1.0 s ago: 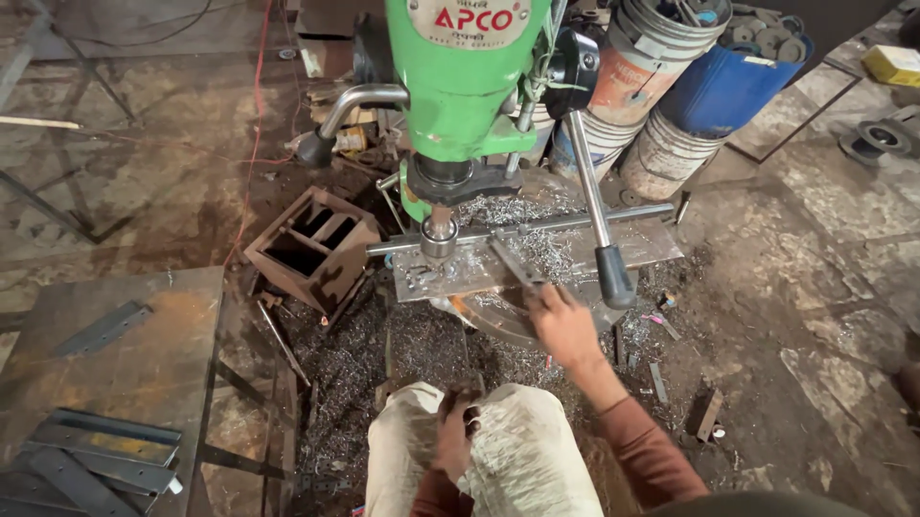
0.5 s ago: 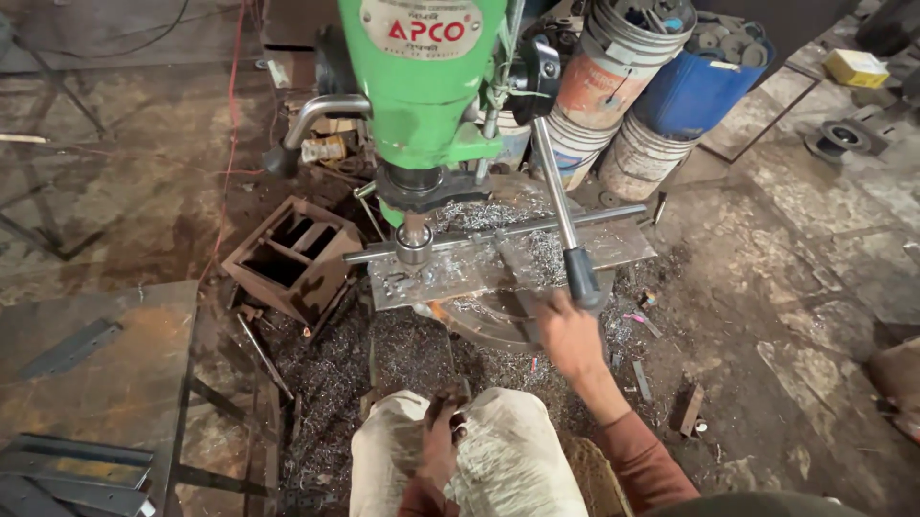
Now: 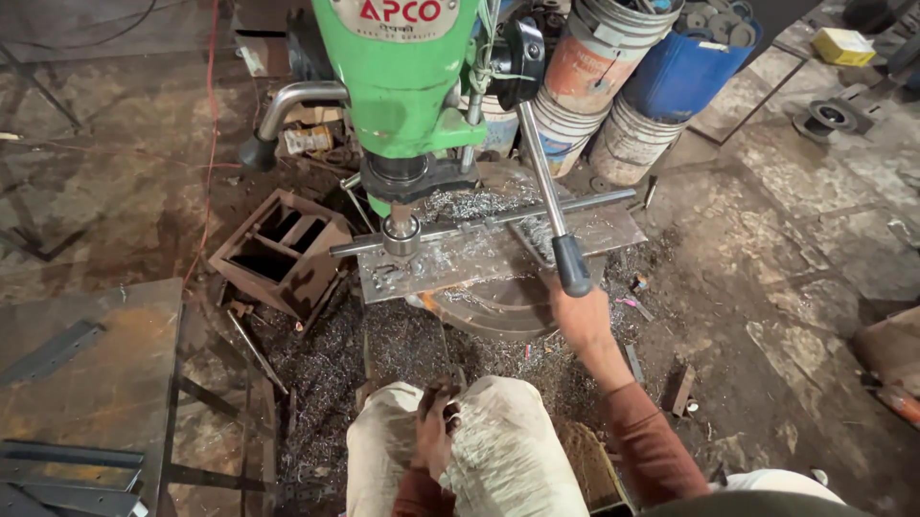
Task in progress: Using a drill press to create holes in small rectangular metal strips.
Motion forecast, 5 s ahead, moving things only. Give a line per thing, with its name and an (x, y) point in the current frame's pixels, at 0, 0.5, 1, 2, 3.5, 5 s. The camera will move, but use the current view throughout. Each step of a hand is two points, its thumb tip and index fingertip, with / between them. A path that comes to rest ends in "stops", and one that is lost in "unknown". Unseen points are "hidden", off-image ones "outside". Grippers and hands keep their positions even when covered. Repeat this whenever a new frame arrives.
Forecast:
small flat rectangular metal strip: (530, 247) (510, 253) (517, 249) (517, 253) (574, 260) (583, 250)
right hand: (550, 278)/(554, 293) (536, 287)/(534, 278) (546, 285)/(546, 269) (547, 299)/(546, 283) (574, 299)/(572, 278) (603, 279)/(594, 259)

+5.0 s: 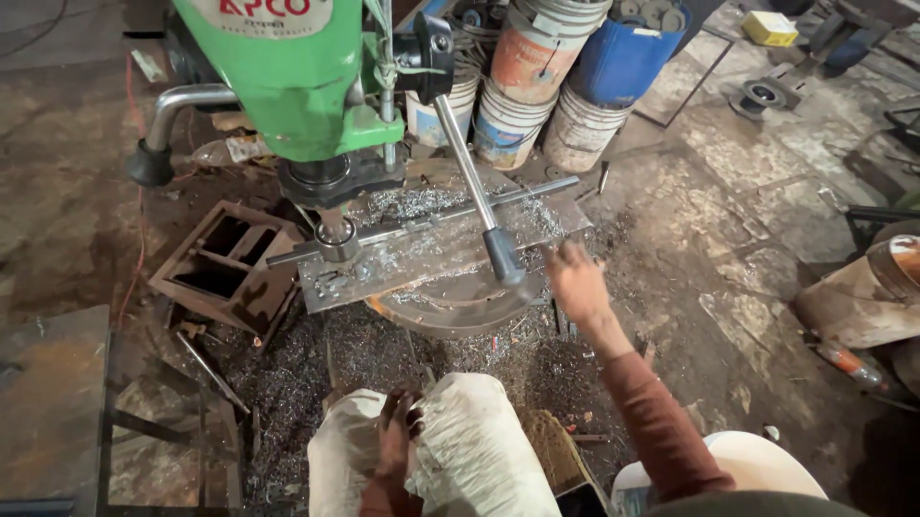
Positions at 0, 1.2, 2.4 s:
small flat rectangular metal strip: (533, 238) (525, 228) (551, 223)
right hand: (555, 265)/(545, 246) (558, 263)/(549, 250) (590, 253)/(576, 232)

